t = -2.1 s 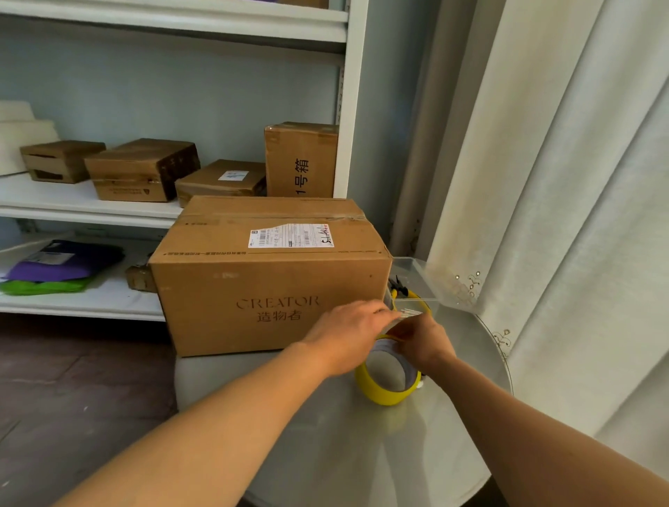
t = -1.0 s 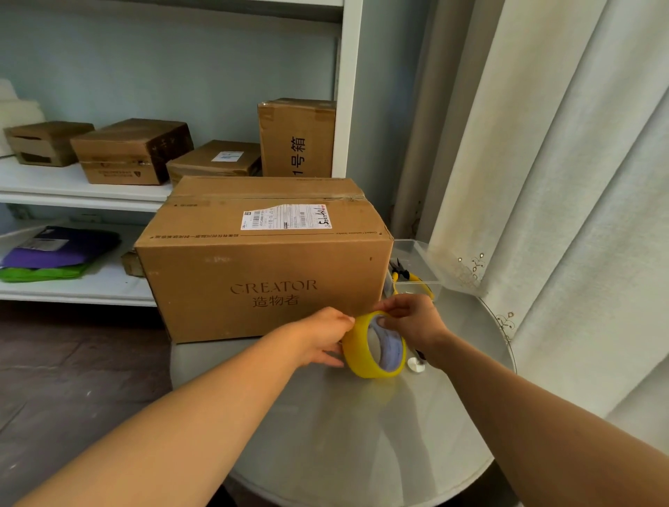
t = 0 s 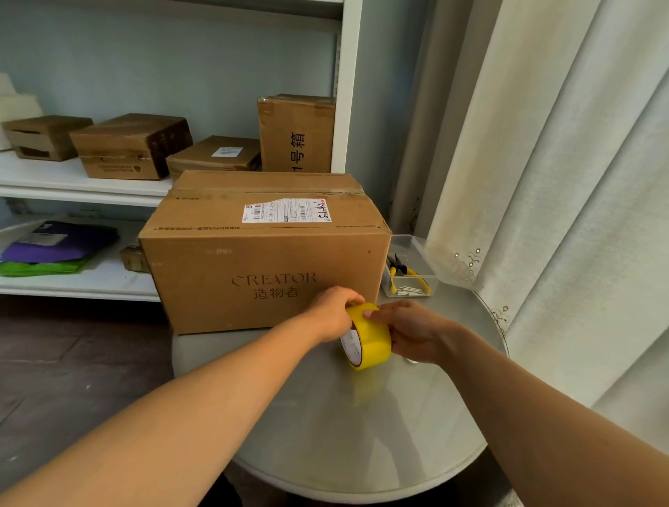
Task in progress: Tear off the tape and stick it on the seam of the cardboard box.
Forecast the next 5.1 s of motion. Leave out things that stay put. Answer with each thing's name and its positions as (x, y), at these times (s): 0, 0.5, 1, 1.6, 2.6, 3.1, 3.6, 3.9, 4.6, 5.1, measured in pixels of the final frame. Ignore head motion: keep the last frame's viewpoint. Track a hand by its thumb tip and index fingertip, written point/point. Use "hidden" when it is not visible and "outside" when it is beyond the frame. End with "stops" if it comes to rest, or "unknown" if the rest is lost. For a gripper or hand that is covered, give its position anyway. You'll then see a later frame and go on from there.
yellow tape roll: (366, 337) (370, 335) (371, 329) (364, 337) (362, 334) (359, 334) (361, 317) (360, 317) (365, 340) (368, 335)
left hand: (344, 321)/(363, 301) (346, 322)/(354, 326) (344, 313)/(353, 316) (340, 322)/(351, 320) (341, 312)/(358, 303) (335, 312)/(350, 312) (348, 319)/(344, 323) (353, 333)/(358, 345) (344, 317)/(356, 314) (348, 307)/(370, 293)
right hand: (364, 317)/(359, 320) (371, 312)/(369, 315) (381, 302)/(373, 310) (368, 320)/(355, 324) (364, 317)/(352, 315) (370, 326)/(354, 316) (365, 285)/(356, 297) (362, 310)/(348, 304) (362, 321)/(349, 323) (361, 302)/(360, 312)

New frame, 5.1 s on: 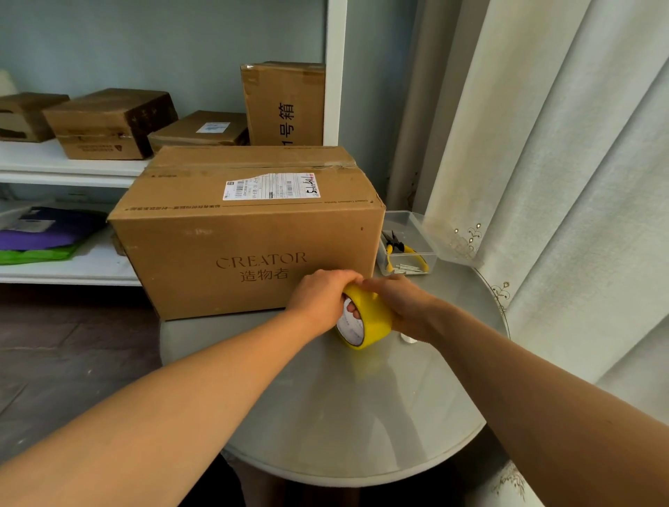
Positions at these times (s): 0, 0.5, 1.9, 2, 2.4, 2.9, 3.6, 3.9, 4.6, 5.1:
yellow tape roll: (363, 316) (356, 310) (358, 310) (361, 312) (360, 318) (357, 319) (354, 316) (353, 316) (348, 311) (343, 306)
left hand: (341, 288)/(364, 273) (331, 286)/(354, 268) (337, 294)/(349, 283) (335, 294)/(348, 279) (340, 296)/(353, 282) (334, 299)/(345, 283) (331, 296)/(340, 283) (326, 294)/(336, 287) (320, 295)/(321, 301) (321, 299)/(321, 297)
right hand: (355, 281)/(354, 292) (363, 297)/(349, 294) (355, 291)/(351, 293) (355, 287)/(354, 293) (358, 299)/(351, 301) (359, 308)/(347, 303) (356, 307)/(344, 302) (359, 316)/(344, 300) (358, 305)/(345, 294) (358, 304)/(347, 294)

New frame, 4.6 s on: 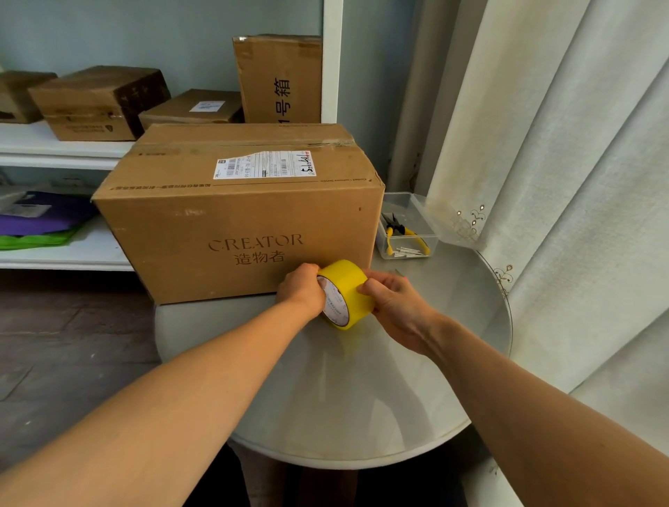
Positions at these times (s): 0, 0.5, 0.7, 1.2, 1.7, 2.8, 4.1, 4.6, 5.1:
yellow tape roll: (346, 295) (340, 290) (343, 293) (349, 294) (341, 294) (350, 296) (364, 262) (374, 297) (359, 294)
left hand: (317, 278)/(318, 284) (318, 283)/(318, 281) (318, 279)/(319, 281) (320, 279)/(320, 280) (312, 280)/(323, 266) (339, 266)/(355, 253) (350, 223)/(361, 223) (361, 261)/(371, 258) (360, 279)/(352, 269)
right hand: (356, 288)/(343, 277) (355, 287)/(344, 277) (356, 292)/(348, 284) (349, 269)/(353, 280) (340, 265)/(339, 281) (335, 260)/(348, 273) (370, 262)/(358, 247) (360, 274)/(366, 279) (366, 287)/(359, 281)

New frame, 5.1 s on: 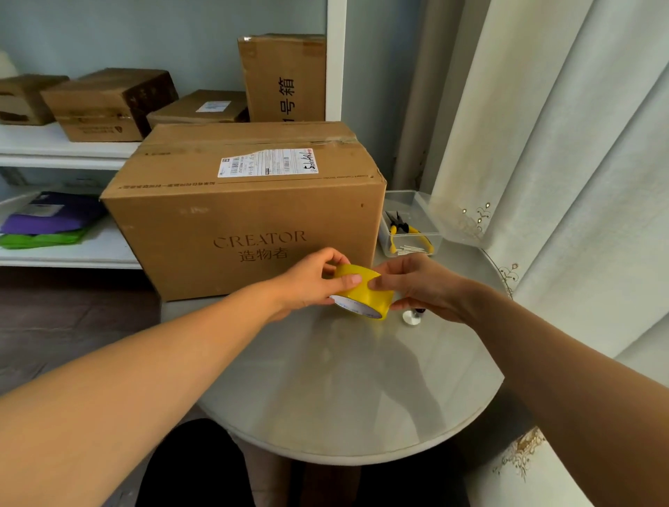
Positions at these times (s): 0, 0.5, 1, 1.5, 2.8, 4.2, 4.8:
left hand: (362, 277)/(354, 267) (362, 272)/(358, 264) (363, 275)/(359, 265) (362, 291)/(355, 288) (345, 289)/(344, 291) (348, 289)/(353, 287) (354, 289)/(359, 290)

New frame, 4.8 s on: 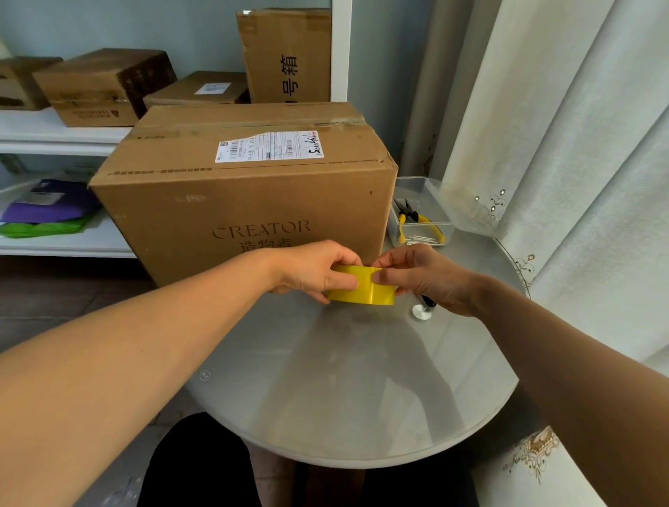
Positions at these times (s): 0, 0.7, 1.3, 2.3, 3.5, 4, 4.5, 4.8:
left hand: (362, 282)/(368, 283) (374, 284)/(364, 288) (358, 280)/(359, 281) (369, 287)/(362, 280) (374, 298)/(366, 281) (367, 296)/(364, 277) (366, 289)/(358, 279) (367, 268)/(366, 272)
right hand: (370, 276)/(366, 274) (369, 272)/(365, 278) (378, 272)/(368, 272) (359, 270)/(373, 290) (364, 275)/(365, 276) (369, 279)/(359, 270) (352, 269)/(359, 276) (356, 249)/(357, 268)

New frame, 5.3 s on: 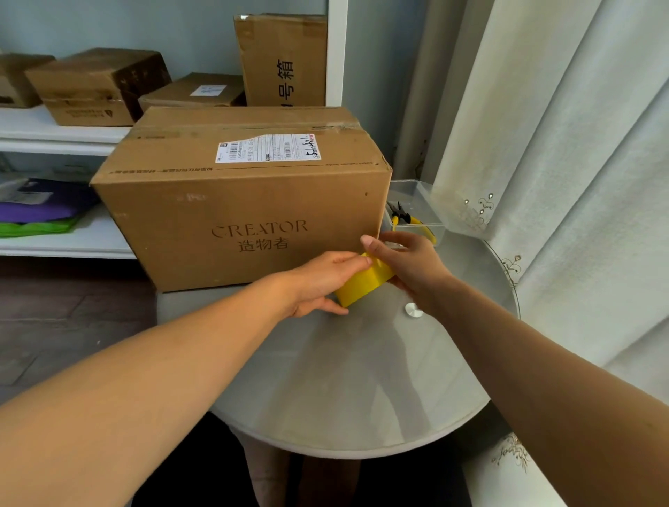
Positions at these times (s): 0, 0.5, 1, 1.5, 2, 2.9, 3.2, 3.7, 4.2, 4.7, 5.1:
yellow tape roll: (365, 278) (386, 260) (386, 284) (393, 276) (384, 296) (382, 296) (385, 295) (377, 291) (368, 286) (372, 278) (369, 288)
left hand: (373, 258)/(377, 262) (395, 254)/(398, 245) (367, 266)/(388, 247) (382, 254)/(388, 246) (379, 273)/(385, 272) (372, 270)/(378, 269) (371, 269)/(379, 266) (363, 267)/(371, 258) (358, 264)/(368, 249) (348, 255)/(362, 239) (349, 264)/(360, 249)
right hand: (361, 237)/(377, 235) (386, 225)/(379, 240) (378, 253)/(365, 265) (387, 264)/(375, 262) (384, 286)/(380, 276) (376, 282)/(378, 273) (391, 294)/(380, 282) (374, 282)/(363, 278) (368, 290)/(356, 275) (366, 263)/(366, 265) (368, 287)/(367, 281)

